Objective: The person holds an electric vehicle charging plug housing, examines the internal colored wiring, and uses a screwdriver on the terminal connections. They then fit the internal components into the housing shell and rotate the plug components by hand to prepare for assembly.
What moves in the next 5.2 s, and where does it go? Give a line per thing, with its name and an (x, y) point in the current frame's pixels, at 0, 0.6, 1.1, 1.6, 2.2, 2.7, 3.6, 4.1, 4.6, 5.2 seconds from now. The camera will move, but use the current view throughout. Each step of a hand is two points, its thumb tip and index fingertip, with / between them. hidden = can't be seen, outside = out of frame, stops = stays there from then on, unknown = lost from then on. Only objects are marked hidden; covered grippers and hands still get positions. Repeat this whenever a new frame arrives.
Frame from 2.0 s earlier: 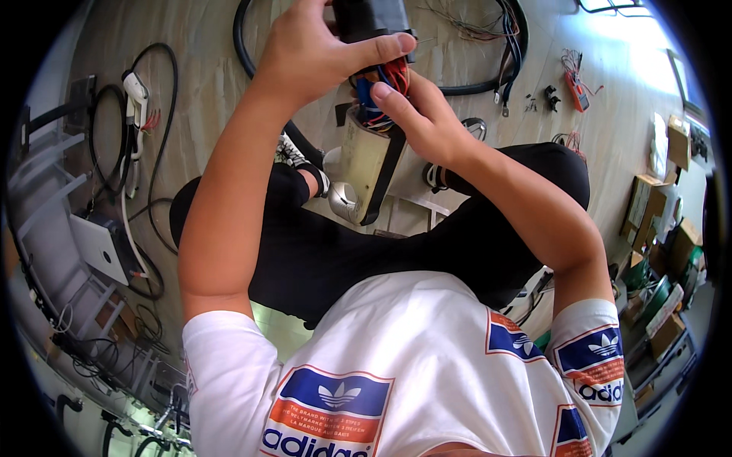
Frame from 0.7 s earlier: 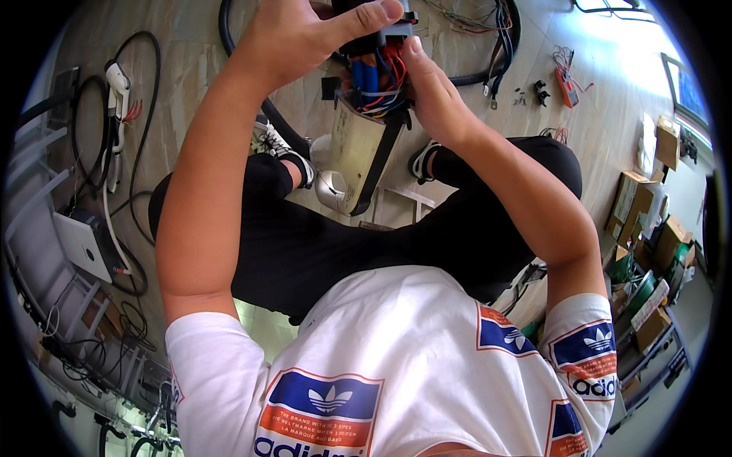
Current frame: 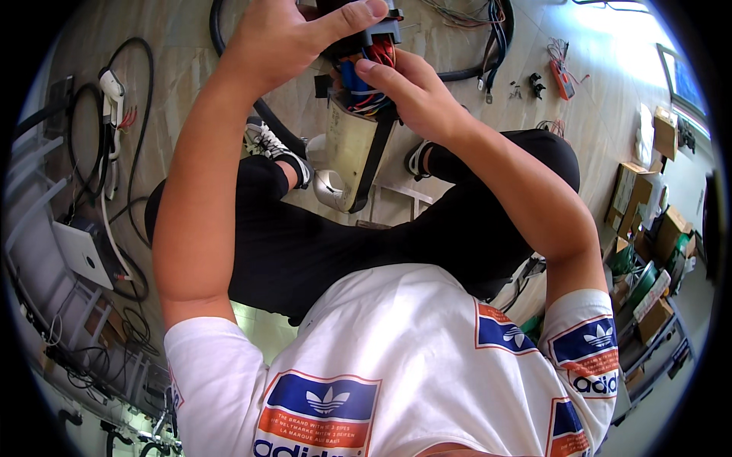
cream EV charging plug with black connector head: (358, 131) (360, 132) (362, 129) (366, 120) (374, 110) (377, 109) (378, 103) (382, 104) (376, 106) (372, 111)
left hand: (382, 5)/outside (382, 2)/outside (384, 6)/outside outside (369, 76)/(357, 67) (379, 71)/(356, 65) (374, 69)/(355, 68) (376, 72)/(353, 72) (372, 74)/(352, 69) (360, 77)/(342, 75)
right hand: (358, 65)/(344, 68) (364, 51)/(341, 67) (361, 53)/(341, 67) (382, 28)/(352, 46) (402, 14)/(374, 26) (395, 13)/(367, 30) (396, 18)/(367, 38) (387, 24)/(364, 37) (377, 25)/(354, 42) (370, 33)/(358, 59)

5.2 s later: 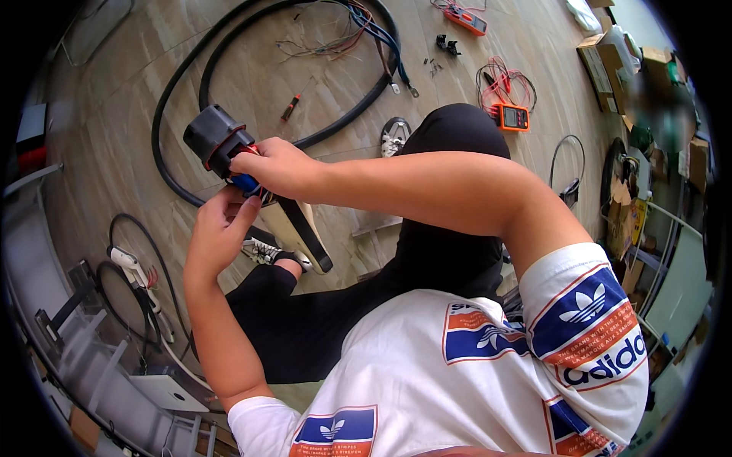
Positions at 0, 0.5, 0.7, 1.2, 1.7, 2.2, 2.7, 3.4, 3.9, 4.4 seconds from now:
cream EV charging plug with black connector head: (282, 214) (282, 215) (281, 218) (279, 215) (285, 214) (284, 212) (278, 206) (273, 168) (253, 169) (183, 165)
left hand: (255, 200)/(248, 201) (256, 201)/(251, 198) (251, 199)/(243, 199) (247, 183)/(235, 179) (248, 184)/(234, 172) (251, 185)/(235, 172) (238, 186)/(234, 180) (302, 274)/(282, 252) (275, 255)/(259, 260) (231, 368)/(184, 366)
right hand: (234, 168)/(250, 181) (234, 166)/(242, 179) (236, 166)/(240, 183) (241, 153)/(243, 175) (253, 144)/(245, 164) (252, 146)/(246, 168) (237, 134)/(232, 160) (221, 87)/(226, 102) (233, 47)/(227, 80) (355, 34)/(205, 51)

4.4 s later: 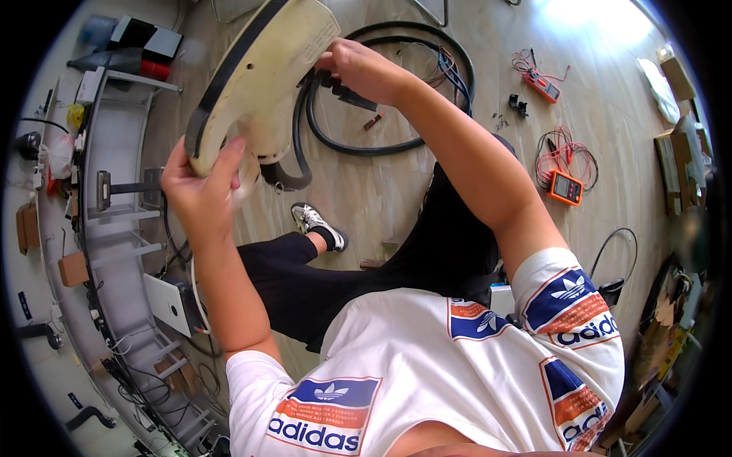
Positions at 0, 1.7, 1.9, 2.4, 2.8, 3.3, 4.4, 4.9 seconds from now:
cream EV charging plug with black connector head: (269, 74) (99, 176) (166, 151) (206, 154) (220, 144) (236, 128) (241, 150) (232, 156)
left hand: (239, 137)/(225, 131) (105, 234)/(111, 223) (163, 179)/(164, 182) (207, 162)/(198, 164) (222, 152)/(210, 152) (227, 155)/(221, 156) (230, 175)/(226, 171) (227, 174)/(220, 168)
right hand: (328, 49)/(296, 50) (59, 149)/(96, 133) (135, 145)/(157, 128) (198, 167)/(198, 118) (244, 177)/(216, 111) (274, 160)/(251, 111) (274, 142)/(266, 140) (261, 165)/(232, 150)

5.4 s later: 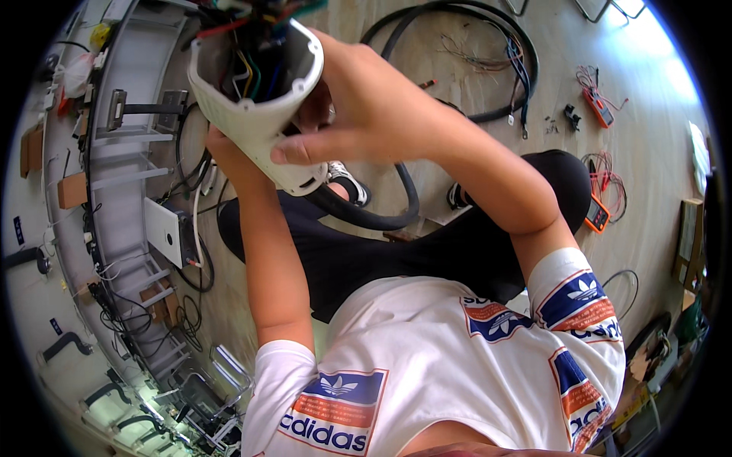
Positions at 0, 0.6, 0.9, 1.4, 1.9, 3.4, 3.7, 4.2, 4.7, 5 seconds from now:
cream EV charging plug with black connector head: (254, 109) (264, 113) (259, 117) (259, 148) (246, 183) (330, 93) (324, 104) (344, 113) (331, 129) (333, 133)
left hand: (260, 101)/(241, 86) (251, 88)/(247, 78) (249, 89)/(245, 80) (244, 102)/(241, 95) (243, 121)/(239, 115) (267, 164)/(226, 147) (276, 184)/(230, 164) (291, 208)/(239, 185) (278, 189)/(228, 174) (286, 191)/(231, 176)
right hand: (284, 153)/(272, 62) (257, 171)/(264, 100) (262, 181)/(267, 114) (259, 238)/(249, 138) (255, 270)/(233, 153) outside/(324, 34) outside/(318, 4) outside outside/(311, 41) outside/(306, 49)

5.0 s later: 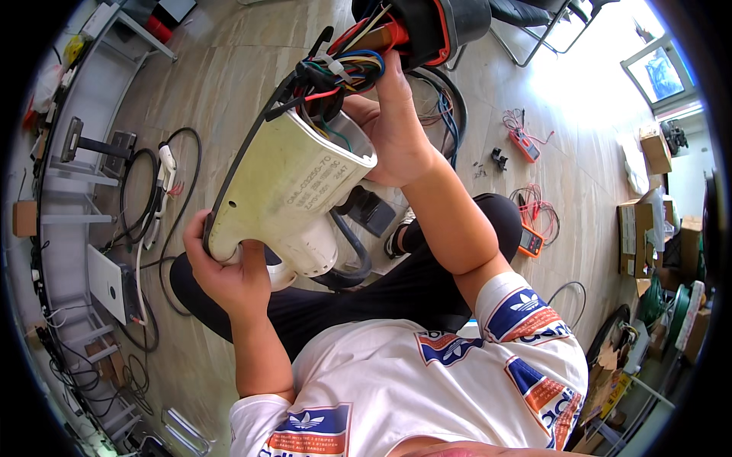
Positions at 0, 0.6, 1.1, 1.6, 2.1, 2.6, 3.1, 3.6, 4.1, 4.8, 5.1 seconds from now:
cream EV charging plug with black connector head: (294, 177) (289, 181) (293, 183) (323, 180) (326, 174) (316, 173) (326, 173) (334, 166) (320, 166) (316, 173) (298, 180)
left hand: (251, 226)/(206, 212) (249, 231)/(205, 217) (253, 233)/(209, 219) (298, 263)/(246, 240) (308, 264)/(256, 238) (304, 265)/(253, 238) (319, 271)/(265, 244) (330, 273)/(276, 244) (300, 251)/(253, 227) (283, 246)/(239, 224) (261, 232)/(227, 213)
right hand: (388, 47)/(278, 113) (363, 61)/(284, 99) (354, 72)/(283, 110) (381, 51)/(299, 108) (368, 56)/(309, 88) (372, 59)/(309, 86) (360, 70)/(311, 91) (378, 66)/(319, 87) (376, 62)/(328, 71) (375, 64)/(322, 75) (377, 64)/(316, 73)

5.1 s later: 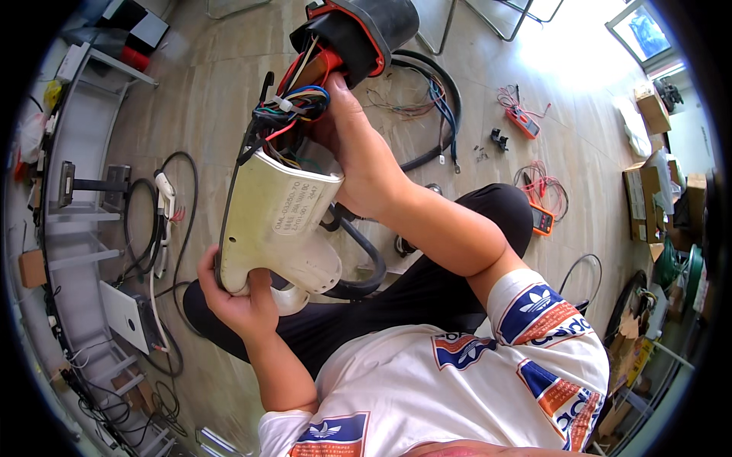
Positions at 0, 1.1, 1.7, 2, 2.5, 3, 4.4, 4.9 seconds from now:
cream EV charging plug with black connector head: (278, 209) (298, 214) (297, 200) (303, 197) (293, 206) (299, 199) (269, 217) (244, 214)
left hand: (255, 261)/(218, 247) (274, 270)/(239, 261) (290, 268)/(244, 257) (293, 267)/(249, 255) (288, 268)/(245, 259) (289, 264)/(248, 254) (252, 246)/(225, 236) (252, 177)/(233, 165)
right hand: (335, 74)/(275, 95) (389, 56)/(262, 119) (368, 55)/(290, 83) (369, 54)/(293, 80) (363, 66)/(286, 87) (363, 65)/(293, 86) (345, 97)/(279, 115) (248, 220)/(234, 169)

